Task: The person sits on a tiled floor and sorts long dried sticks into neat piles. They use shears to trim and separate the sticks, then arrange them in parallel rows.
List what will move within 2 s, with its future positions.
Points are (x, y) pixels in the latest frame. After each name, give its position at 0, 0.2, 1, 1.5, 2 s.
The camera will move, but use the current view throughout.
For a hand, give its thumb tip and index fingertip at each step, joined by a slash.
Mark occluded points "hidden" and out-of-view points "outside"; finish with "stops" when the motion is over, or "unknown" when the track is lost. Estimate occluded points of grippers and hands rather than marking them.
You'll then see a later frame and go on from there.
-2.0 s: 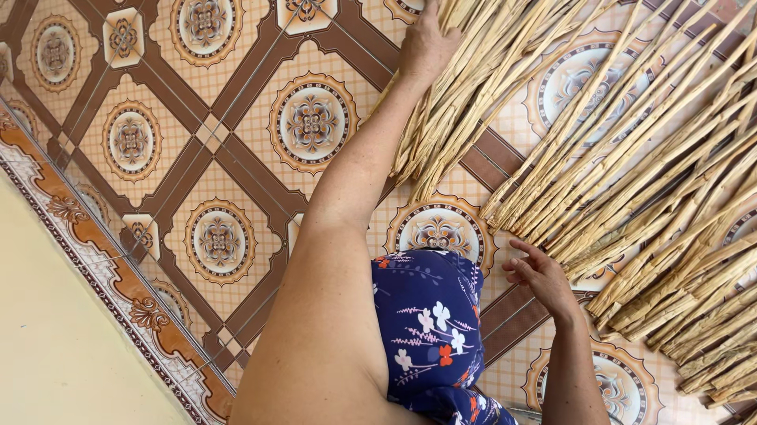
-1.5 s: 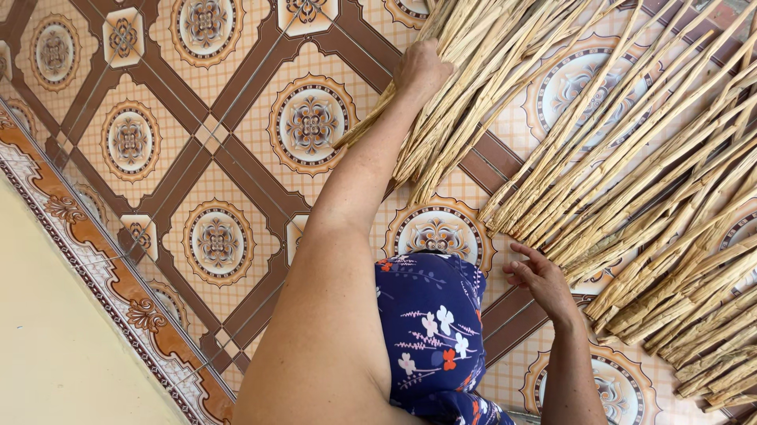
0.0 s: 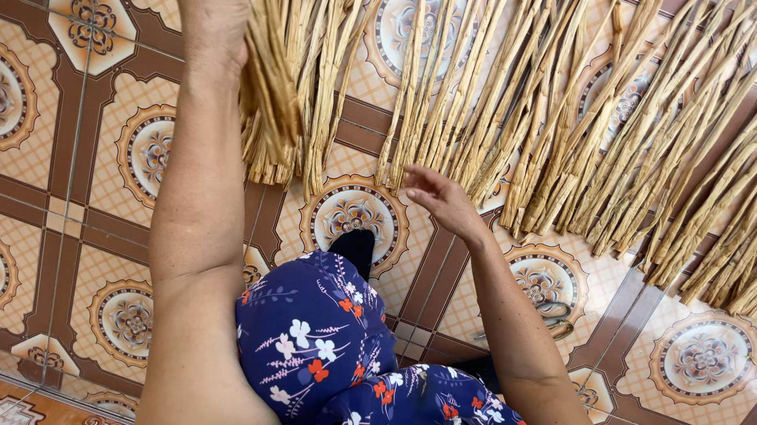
bundle of dried sticks: hidden (337, 36) (354, 39) (388, 57) (441, 73)
right hand: (408, 192)/(406, 165) (398, 168)/(423, 106) (355, 152)/(390, 89) (378, 151)/(391, 130) (459, 196)/(467, 173)

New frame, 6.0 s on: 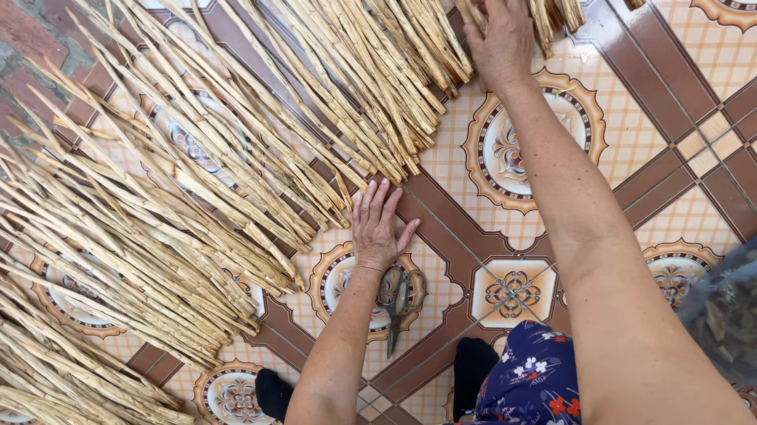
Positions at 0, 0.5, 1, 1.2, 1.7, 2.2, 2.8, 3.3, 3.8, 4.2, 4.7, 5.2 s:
bundle of dried sticks: hidden hidden (464, 41) (472, 41) (478, 43) (485, 45) outside stops
left hand: (419, 220)/(398, 189) (419, 221)/(398, 188) (419, 184)/(406, 141) (420, 178)/(399, 133) (410, 219)/(390, 183) (418, 231)/(388, 194) (374, 215)/(361, 185) (233, 335)/(224, 306) (262, 327)/(243, 294) (259, 325)/(239, 290) (236, 322)/(222, 294) (236, 328)/(229, 302)

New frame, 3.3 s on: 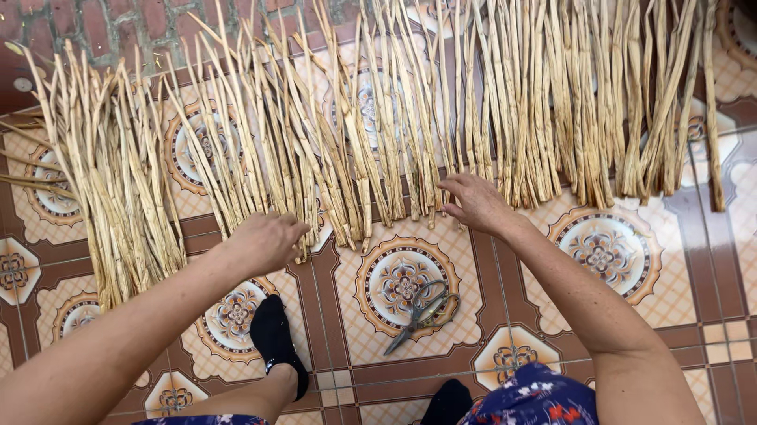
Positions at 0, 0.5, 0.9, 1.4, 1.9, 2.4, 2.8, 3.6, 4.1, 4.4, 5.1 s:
large pile of dried sticks: (116, 189) (116, 189) (116, 189) (116, 189) (116, 189) (116, 189) (116, 189) (116, 189) (116, 189) (142, 248) (111, 237)
left hand: (298, 253)/(303, 229) (328, 261)/(329, 229) (335, 256)/(335, 223) (321, 242)/(320, 217) (310, 248)/(311, 229) (277, 204)/(280, 186) (176, 225)/(173, 213) (158, 294)/(146, 290) (193, 267)/(175, 241) (215, 249)/(214, 214) (176, 244)/(170, 206)
right hand: (442, 209)/(441, 184) (377, 266)/(364, 235) (358, 230)/(359, 199) (347, 214)/(355, 184) (358, 219)/(366, 194) (346, 186)/(350, 165) (318, 200)/(317, 180) (342, 221)/(339, 210) (386, 246)/(385, 233) (389, 293)/(389, 280) (242, 273)/(233, 247)

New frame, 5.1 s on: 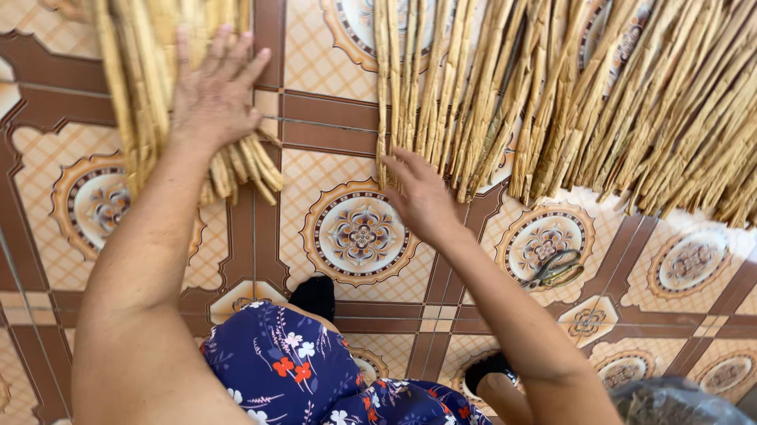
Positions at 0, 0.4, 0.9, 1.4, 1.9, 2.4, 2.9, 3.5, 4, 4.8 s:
large pile of dried sticks: (183, 77) (176, 73) (104, 109) (101, 95) stops
small bundle of dried sticks: hidden hidden hidden (186, 65) (293, 89) (306, 77) (327, 84) (361, 98) (372, 92) (370, 95)
left hand: (262, 112)/(265, 49) (196, 110)/(206, 54) (198, 78)/(128, 32) (189, 44)/(138, 3) (308, 102)/(312, 77) (335, 112)/(341, 93) (333, 104)/(313, 85) (355, 113)/(340, 89) (361, 145)/(348, 100) (376, 168)/(387, 123)
right hand: (387, 192)/(385, 157) (376, 176)/(381, 138) (363, 195)/(362, 175) (354, 210)/(352, 195) (335, 179)/(347, 134) (341, 167)/(350, 129) (361, 157)/(378, 118) (368, 159)/(385, 123) (374, 165)/(395, 128) (404, 173)/(425, 144)

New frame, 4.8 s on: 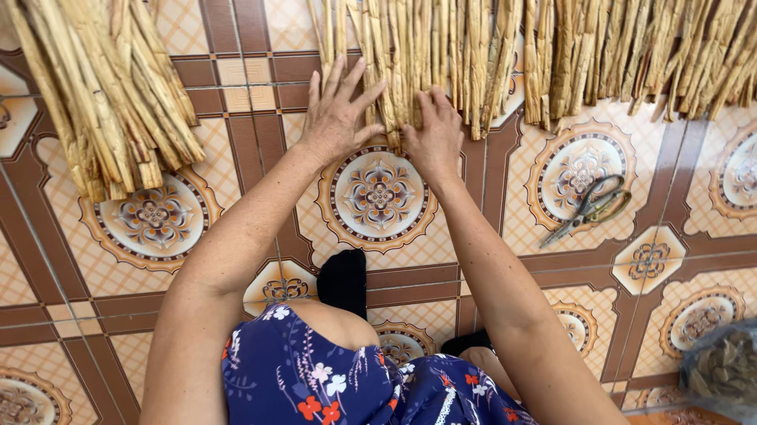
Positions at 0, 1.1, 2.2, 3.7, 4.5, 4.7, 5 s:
small bundle of dried sticks: (361, 53) (341, 51) stops
bundle of dried sticks: hidden (106, 68) (168, 40) (253, 63) (268, 67) stops
left hand: (380, 126)/(381, 73) (101, 42)/(52, 29) outside (229, 34)/(185, 22) (279, 69)/(242, 33) (312, 81)/(286, 34) (321, 82)/(285, 32)
right hand: (411, 129)/(426, 93) (362, 169)/(360, 140) (369, 170)/(364, 145) (368, 172)/(362, 147) (358, 174)/(359, 136) stops

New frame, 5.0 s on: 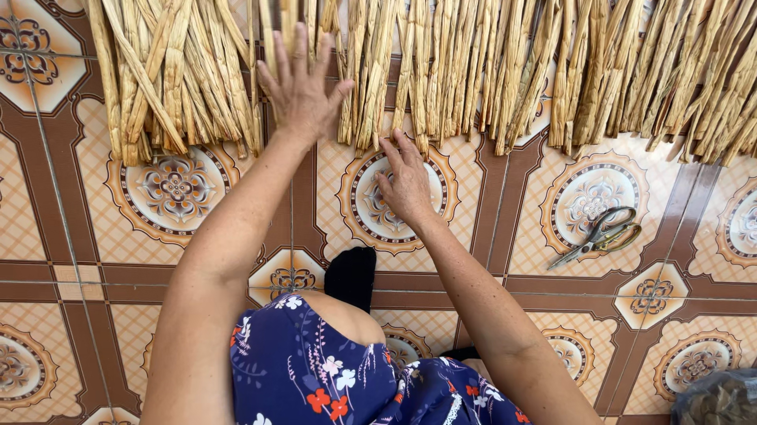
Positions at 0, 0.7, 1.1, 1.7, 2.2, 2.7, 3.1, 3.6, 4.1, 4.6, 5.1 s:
large pile of dried sticks: (168, 65) (168, 65) (113, 78) (106, 70) stops
thick bundle of dried sticks: hidden hidden hidden (160, 57) (155, 60) (163, 53) (181, 60) (174, 56) (212, 67) (338, 106) (304, 78)
left hand: (360, 83)/(333, 32) (258, 53)/(248, 21) (189, 35)/(170, 9) (176, 46)/(121, 18) (195, 41)/outside (179, 49)/(127, 18) (211, 67)/(162, 34) (170, 32)/(153, 4) (229, 71)/(224, 46) (357, 139)/(353, 106) (355, 135)/(345, 62)
right hand: (378, 177)/(383, 138) (380, 180)/(385, 139) (383, 181)/(386, 142) (383, 181)/(387, 146) (383, 181)/(386, 148) (382, 183)/(384, 149) (381, 183)/(382, 149) (384, 185)/(382, 152) (368, 166)/(377, 127) (336, 204)/(353, 153) (366, 182)/(373, 154)

